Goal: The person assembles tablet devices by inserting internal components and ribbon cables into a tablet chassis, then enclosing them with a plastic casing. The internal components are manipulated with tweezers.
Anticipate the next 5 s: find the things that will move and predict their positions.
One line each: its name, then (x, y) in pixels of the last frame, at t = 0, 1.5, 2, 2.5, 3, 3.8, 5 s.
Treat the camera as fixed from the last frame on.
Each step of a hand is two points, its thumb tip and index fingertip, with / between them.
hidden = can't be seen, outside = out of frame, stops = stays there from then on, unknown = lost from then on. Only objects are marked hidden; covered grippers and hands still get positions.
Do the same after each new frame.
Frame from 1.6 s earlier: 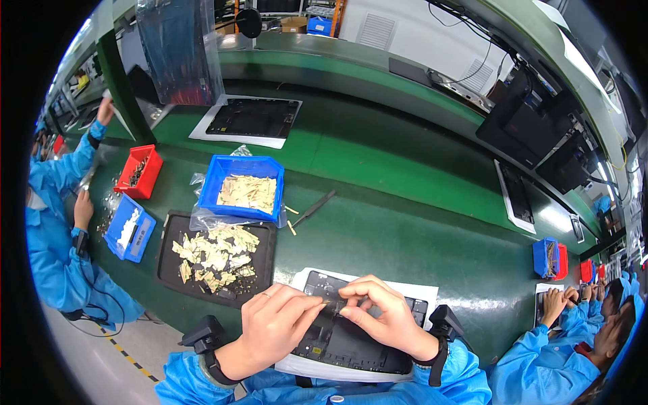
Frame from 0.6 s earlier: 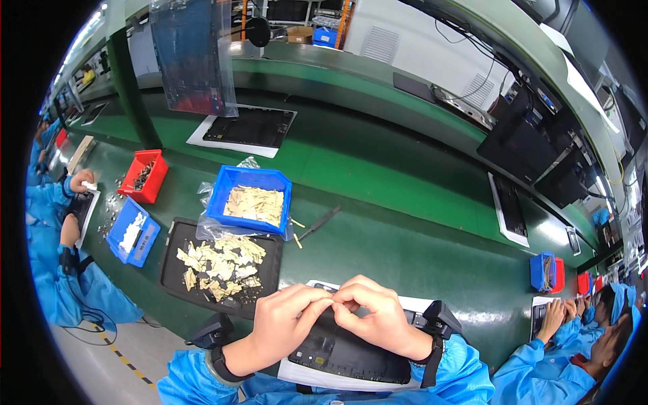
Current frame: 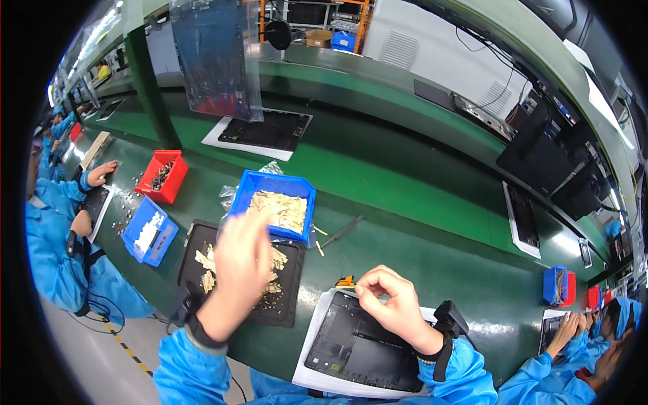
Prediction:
small black and gold flex component: (345, 282) (275, 276) (348, 319) (375, 315) (357, 307) stops
left hand: (260, 232)/(269, 220) (269, 283)/(269, 276) (338, 321)/(330, 296) (359, 329)/(363, 318) (331, 322)/(339, 311) (332, 324)/(341, 313) (332, 326)/(348, 311)
right hand: (356, 293)/(359, 290) (331, 274)/(331, 272) (363, 315)/(360, 307) (385, 316)/(388, 316) (364, 308)/(370, 309) (362, 309)/(369, 310) (360, 312)/(367, 312)

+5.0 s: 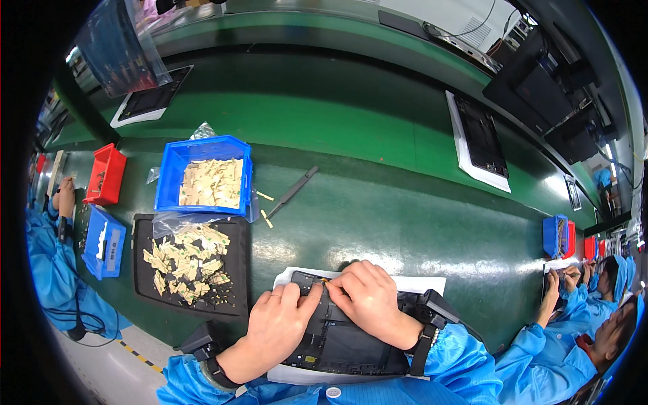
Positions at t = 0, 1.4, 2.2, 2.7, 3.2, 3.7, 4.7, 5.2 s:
black tablet chassis with white sheet: (349, 326) (349, 326) (349, 326) (349, 326) (349, 326) (349, 326) (329, 227) (217, 73)
black tablet chassis with white sheet: (480, 138) (480, 138) (480, 138) (480, 138) (480, 138) (480, 138) (480, 138) (417, 112)
small black and gold flex component: (326, 281) (340, 284) (327, 280) hidden hidden hidden hidden hidden
left hand: (302, 308)/(318, 289) (302, 309)/(333, 286) (305, 311)/(318, 281) (302, 309)/(305, 296) (319, 314)/(318, 306) (297, 302)/(298, 286) (208, 256)/(153, 223) (286, 280)/(281, 268)
right hand: (332, 287)/(340, 288) (364, 283)/(349, 283) (338, 279)/(337, 276) (328, 278)/(336, 274) (324, 277)/(334, 272) (330, 279)/(338, 273) (434, 196)/(424, 192) (394, 94)/(414, 94)

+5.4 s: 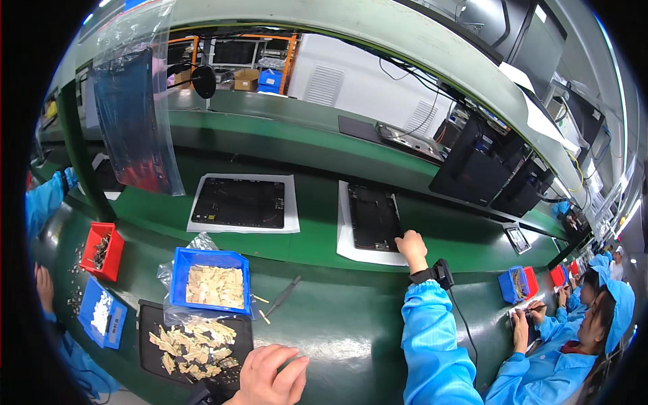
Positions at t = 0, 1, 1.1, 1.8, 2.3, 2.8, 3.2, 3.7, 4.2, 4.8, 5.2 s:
black tablet chassis with white sheet: (373, 219) (385, 207) (402, 205) (350, 387) stops
small black and gold flex component: hidden hidden hidden hidden hidden hidden hidden (182, 333) (318, 392) (326, 390) (327, 393)
left hand: (298, 365)/(302, 357) (302, 355)/(305, 340) (287, 350)/(281, 332) outside/(291, 401) outside/(314, 402) (192, 360)/(186, 356) (196, 364)/(188, 362) (181, 340)/(175, 335) outside/(318, 404) (310, 388)/(314, 377) (319, 395)/(321, 384)
right hand: (396, 239)/(405, 238) (411, 222)/(415, 213) (438, 239)/(442, 223) (389, 353)/(381, 341) (321, 374)/(325, 369) (319, 372)/(322, 370) (321, 375)/(324, 372) (323, 384)/(325, 380) (324, 388)/(305, 383) (333, 389)/(331, 386) (333, 398)/(326, 392)

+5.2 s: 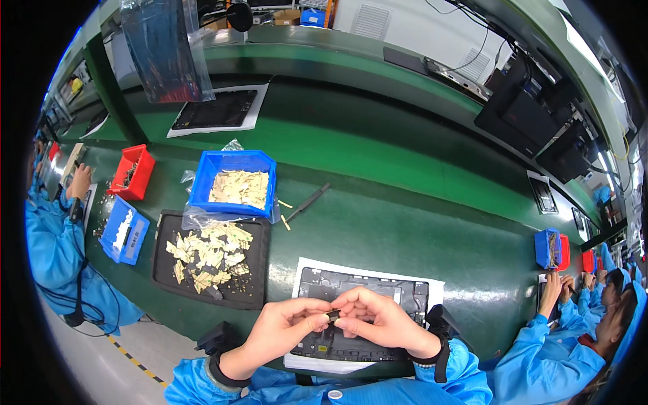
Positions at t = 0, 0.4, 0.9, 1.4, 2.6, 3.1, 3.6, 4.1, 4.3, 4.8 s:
small black and gold flex component: (333, 315) (332, 317) (331, 307) (330, 303) (311, 277) (304, 285) (288, 285) (277, 283) (317, 295) (338, 285)
left hand: (323, 316)/(329, 305) (323, 323)/(325, 317) (316, 315)/(318, 307) (313, 313)/(319, 302) (303, 284)/(300, 271) (293, 299)/(299, 288) (284, 300)/(282, 286) (267, 286)/(248, 242) (307, 299)/(296, 263) (323, 308)/(327, 296)
right hand: (338, 322)/(332, 313) (340, 324)/(337, 318) (343, 312)/(339, 299) (337, 311)/(335, 304) (322, 281)/(322, 279) (317, 294)/(313, 300) (307, 297)/(305, 298) (287, 236)/(291, 235) (324, 296)/(322, 285) (346, 284)/(347, 286)

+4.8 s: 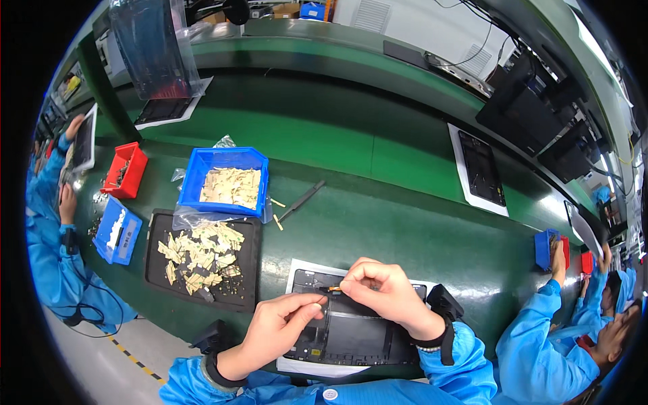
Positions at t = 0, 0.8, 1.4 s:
left hand: (318, 312)/(321, 299) (300, 307)/(312, 289) (300, 306)/(312, 290)

